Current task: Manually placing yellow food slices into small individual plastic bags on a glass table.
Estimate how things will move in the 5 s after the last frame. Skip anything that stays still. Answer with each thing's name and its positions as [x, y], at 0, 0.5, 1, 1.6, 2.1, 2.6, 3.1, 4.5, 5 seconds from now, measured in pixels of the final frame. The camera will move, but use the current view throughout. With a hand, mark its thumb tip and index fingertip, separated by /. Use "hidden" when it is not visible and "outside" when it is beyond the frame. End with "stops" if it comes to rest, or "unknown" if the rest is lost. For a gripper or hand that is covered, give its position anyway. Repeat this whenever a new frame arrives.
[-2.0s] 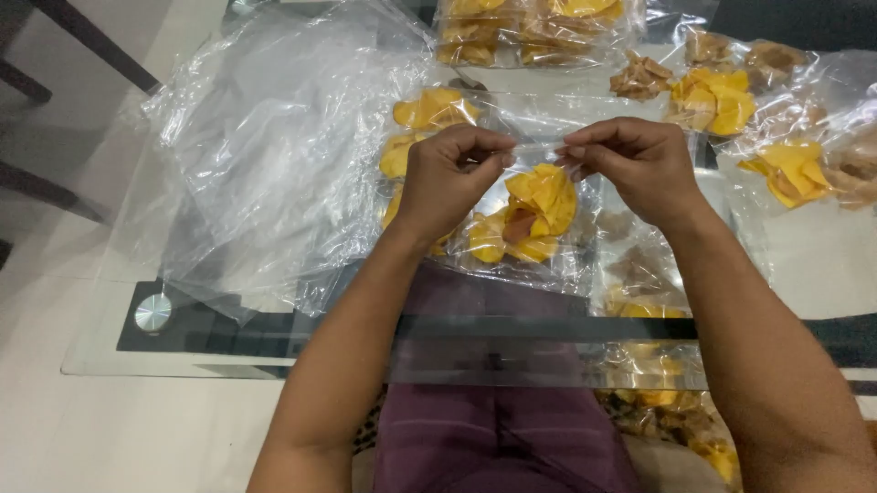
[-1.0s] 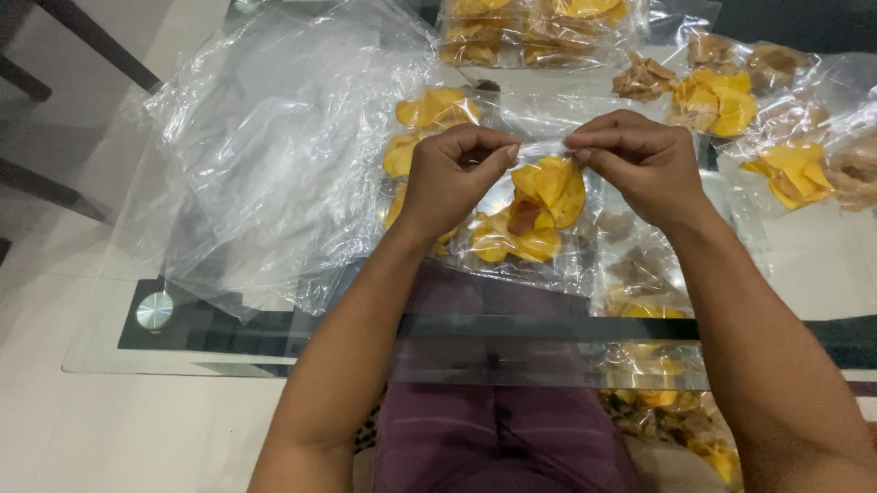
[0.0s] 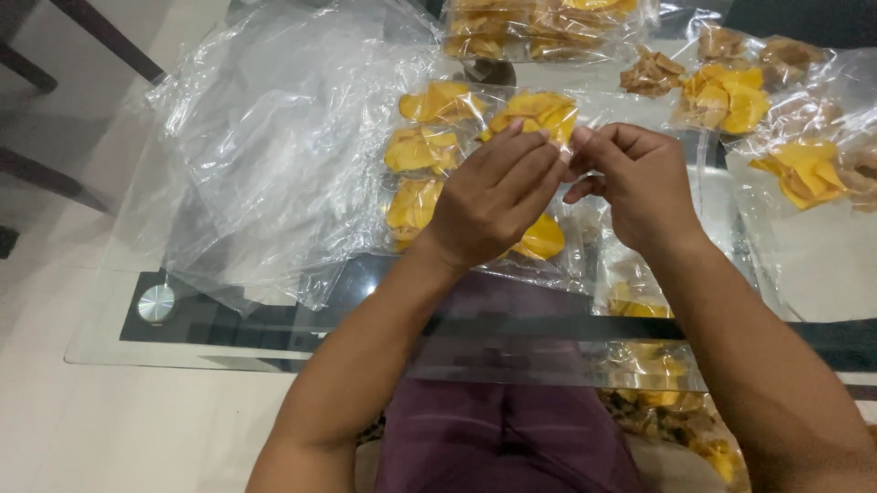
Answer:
small plastic packet of yellow slices: [534, 123] [701, 35] [787, 128] [584, 147] [522, 163] [524, 167] [523, 175] [530, 178] [530, 178]
left hand: [559, 170]/[562, 159] [571, 216]/[550, 179] [552, 186]/[545, 197] [533, 158]/[522, 120] [514, 162]/[471, 120] [545, 182]/[506, 136] [550, 187]/[511, 142] [536, 186]/[522, 142] [538, 192]/[524, 185]
right hand: [576, 133]/[574, 157] [745, 52]/[738, 58] [861, 88]/[847, 100] [624, 128]/[625, 137] [560, 152]/[572, 138] [559, 162]/[567, 164] [554, 179]/[564, 164] [799, 128]/[849, 108] [837, 102]/[868, 101]

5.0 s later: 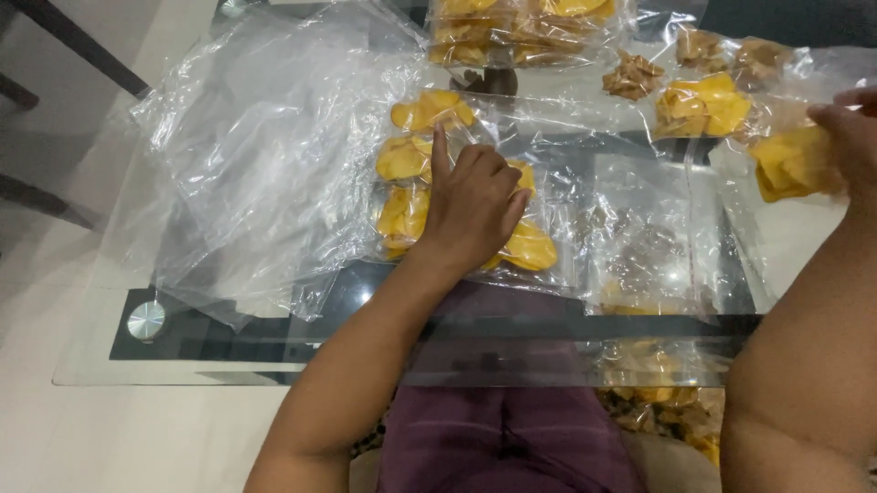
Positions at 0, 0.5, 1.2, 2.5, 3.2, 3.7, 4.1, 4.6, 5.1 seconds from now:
small plastic packet of yellow slices: [796, 160] [786, 90] [534, 217] [543, 236] [545, 236] [548, 230] stops
left hand: [526, 194]/[512, 188] [534, 192]/[520, 181] [523, 153]/[528, 140] [503, 166]/[524, 149] [521, 166]/[525, 134] [513, 165]/[529, 147] [509, 162]/[523, 141] [498, 165]/[521, 145] [495, 173]/[523, 154]
right hand: [810, 98]/[840, 97] [841, 32]/[824, 33] [558, 149]/[561, 138] [566, 164]/[554, 144] [560, 169]/[552, 152] [560, 164]/[554, 146] [564, 156]/[561, 139] [572, 158]/[563, 144] [573, 166]/[560, 152]

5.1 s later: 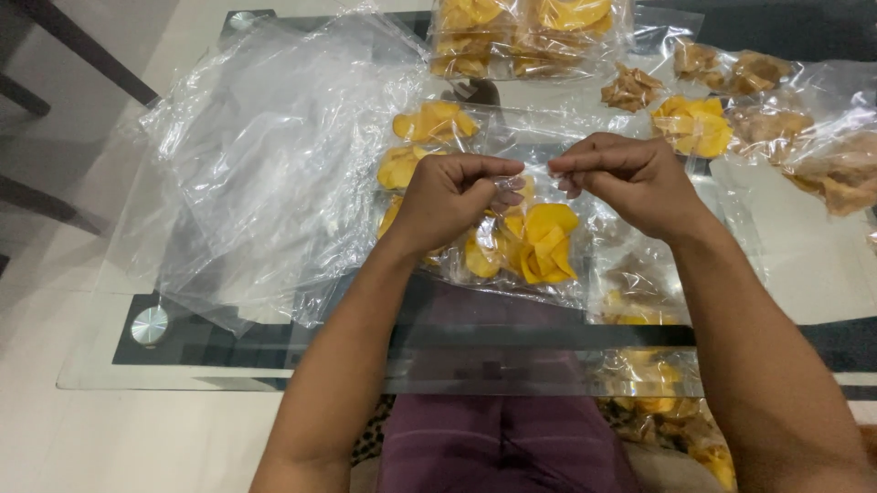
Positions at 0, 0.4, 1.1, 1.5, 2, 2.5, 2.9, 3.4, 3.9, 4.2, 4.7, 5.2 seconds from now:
small plastic packet of yellow slices: [545, 233] [543, 230] [537, 221] [538, 218] [536, 217] [534, 211] [535, 206] [534, 187] [519, 139] [563, 108] [760, 50] [748, 186]
left hand: [496, 184]/[523, 165] [506, 183]/[522, 160] [496, 172]/[512, 156] [491, 170]/[510, 152] [501, 174]/[507, 153] [500, 167]/[504, 147] [493, 169]/[508, 153] [512, 160]/[508, 145] [543, 181]/[542, 178] [568, 196]/[568, 174] [547, 211]/[542, 188] [536, 195]/[536, 188]
right hand: [572, 177]/[560, 163] [568, 178]/[557, 161] [567, 168]/[562, 154] [573, 165]/[562, 151] [565, 172]/[562, 151] [561, 168]/[560, 151] [564, 170]/[558, 154] [569, 154]/[563, 139] [561, 152]/[550, 180] [594, 128]/[597, 156] [804, 64]/[805, 63] [787, 141]/[780, 153]

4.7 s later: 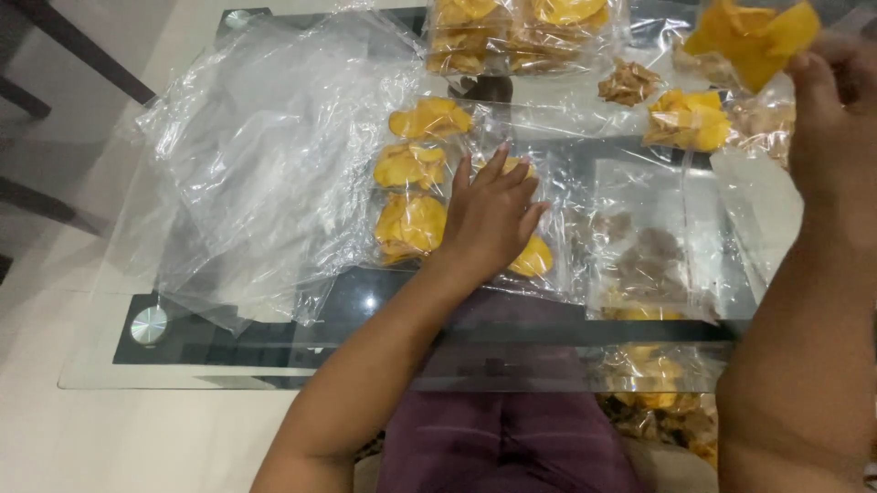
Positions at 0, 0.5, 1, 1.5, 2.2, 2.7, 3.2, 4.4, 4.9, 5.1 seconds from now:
small plastic packet of yellow slices: [507, 175] [507, 175] [507, 175] [507, 175] [507, 175] [507, 175] [500, 194] [522, 236] [496, 245] [493, 251]
small plastic packet of yellow slices: [751, 41] [742, 179] [569, 166] [516, 130] [502, 127] [494, 127] [511, 140] [561, 191] [549, 211] [552, 218]
large clear bag holding yellow slice packets: [519, 205] [523, 201] [516, 197] [516, 193] [509, 192] [509, 192] [511, 210] [532, 256] [513, 262] [509, 268]
left hand: [541, 207]/[536, 183] [529, 191]/[530, 184] [536, 188]/[540, 175] [546, 187]/[549, 178] [541, 190]/[505, 137] [550, 208]/[520, 145] [540, 252]/[530, 151] [516, 369]/[509, 383] [445, 368]/[447, 361] [436, 365]/[435, 357]
right hand: [798, 55]/[799, 54] [783, 133]/[776, 146] [613, 178]/[614, 158] [564, 136]/[568, 124] [550, 155]/[548, 128] [573, 147]/[589, 116] [709, 188]/[710, 186] [702, 212]/[678, 212] [666, 250]/[647, 223] [651, 265]/[638, 235]

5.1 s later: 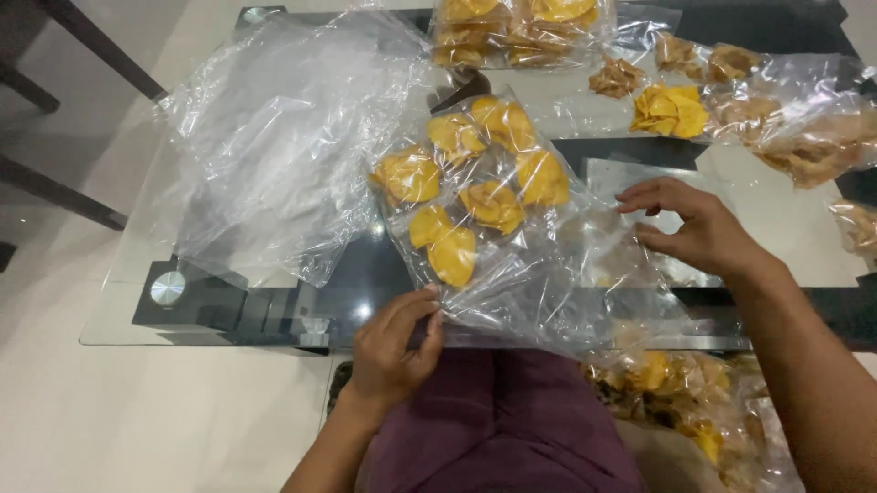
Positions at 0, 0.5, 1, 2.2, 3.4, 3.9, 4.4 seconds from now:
small plastic packet of yellow slices: [543, 178] [545, 180] [543, 179] [550, 198] hidden hidden hidden
large clear bag holding yellow slice packets: [504, 229] [501, 227] [485, 202] [485, 197] [476, 194] [476, 192] [484, 175]
left hand: [437, 314]/[437, 305] [434, 317]/[434, 303] [402, 277]/[419, 288] [409, 224]/[396, 191] [411, 222]/[434, 183] [405, 228]/[427, 193] [379, 183]/[434, 144]
right hand: [634, 235]/[622, 206] [632, 216]/[618, 221] [620, 181]/[616, 203] [591, 192]/[595, 215] [495, 201]/[486, 168] [497, 203]/[487, 169] [547, 166]/[506, 162]

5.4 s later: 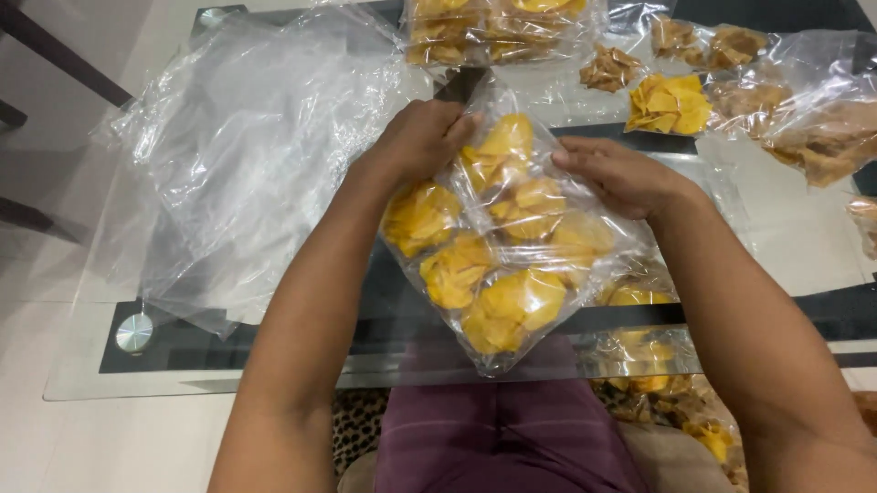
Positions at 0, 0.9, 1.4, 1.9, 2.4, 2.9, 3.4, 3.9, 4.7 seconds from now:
large clear bag holding yellow slice packets: [499, 233] outside outside outside hidden hidden hidden hidden hidden
small plastic packet of yellow slices: hidden hidden hidden hidden hidden hidden hidden outside [638, 112]
left hand: [472, 120]/[456, 146] [411, 156]/[407, 123] [441, 176]/[430, 138] [453, 216]/[431, 184] [460, 221]/[432, 191] [471, 200]/[451, 188] [600, 287]/[597, 260] [683, 379]/[610, 399] [593, 130]/[560, 93]
right hand: [555, 159]/[532, 166] outside unknown

